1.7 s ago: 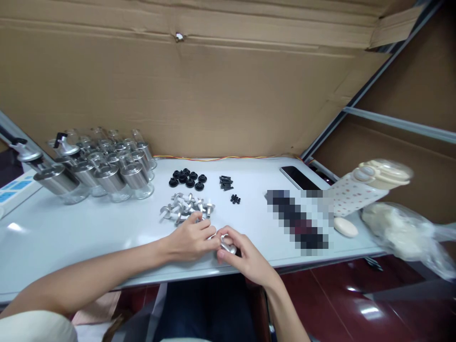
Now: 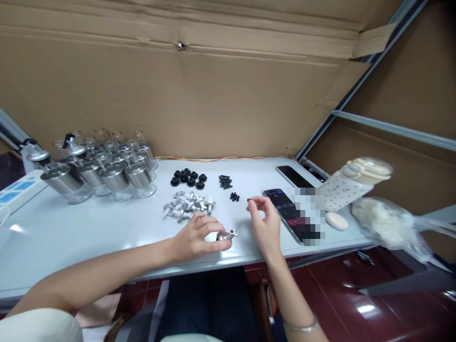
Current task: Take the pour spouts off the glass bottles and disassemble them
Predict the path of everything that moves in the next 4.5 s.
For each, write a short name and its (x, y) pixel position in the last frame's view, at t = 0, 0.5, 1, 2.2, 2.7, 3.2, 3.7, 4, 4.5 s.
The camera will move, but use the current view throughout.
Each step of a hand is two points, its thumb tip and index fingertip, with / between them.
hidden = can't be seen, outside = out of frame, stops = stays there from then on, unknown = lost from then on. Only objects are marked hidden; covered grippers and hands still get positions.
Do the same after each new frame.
metal pour spout with black stopper: (225, 236) (225, 234) (226, 235) (217, 225) (216, 235) (225, 231) (227, 231) (229, 233) (229, 228)
left hand: (222, 240)/(228, 243) (221, 238)/(230, 241) (222, 238)/(230, 241) (219, 229)/(217, 220) (226, 246)/(217, 230) (220, 231)/(225, 228) (218, 229)/(225, 232) (220, 235)/(221, 237) (221, 231)/(222, 224)
right hand: (250, 203)/(248, 204) (245, 202)/(241, 202) (246, 201)/(243, 201) (226, 225)/(219, 222) (217, 246)/(225, 244) (227, 232)/(230, 239) (226, 228)/(232, 238) (227, 226)/(239, 242) (232, 222)/(238, 241)

